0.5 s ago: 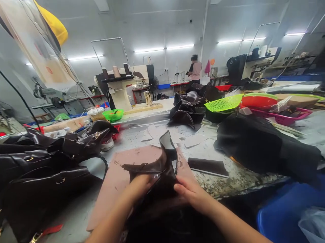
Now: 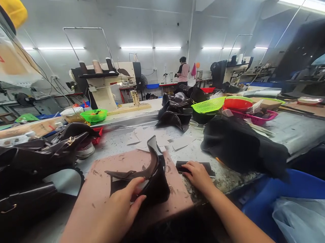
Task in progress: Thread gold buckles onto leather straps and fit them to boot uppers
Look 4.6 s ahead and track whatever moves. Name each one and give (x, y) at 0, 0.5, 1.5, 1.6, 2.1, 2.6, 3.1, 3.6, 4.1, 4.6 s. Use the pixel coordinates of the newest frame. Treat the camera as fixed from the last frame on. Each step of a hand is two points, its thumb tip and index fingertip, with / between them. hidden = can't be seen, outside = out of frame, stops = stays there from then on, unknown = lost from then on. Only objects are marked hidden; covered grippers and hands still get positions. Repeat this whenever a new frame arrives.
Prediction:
dark leather upper with gold hardware: (151, 178) (144, 185) (144, 185) (144, 185) (144, 185) (144, 185) (144, 185) (144, 185) (150, 193) (150, 200)
short dark leather strip: (195, 168) (182, 196) (167, 235) (166, 236) (164, 242) outside outside outside outside outside
left hand: (142, 195)/(144, 181) (157, 210)/(160, 208) (162, 237)/outside (161, 236)/outside (160, 234)/outside outside outside outside outside outside
right hand: (185, 172)/(181, 167) (185, 193)/(178, 196) (171, 240)/outside (171, 241)/outside outside outside outside/(153, 242) outside outside outside

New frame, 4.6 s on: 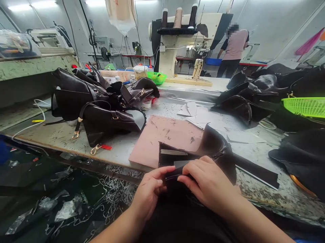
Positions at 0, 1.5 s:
short dark leather strip: (174, 174) (194, 183)
left hand: (164, 182)/(173, 168) (193, 195)/(185, 198)
right hand: (181, 173)/(187, 179) (207, 185)/(205, 188)

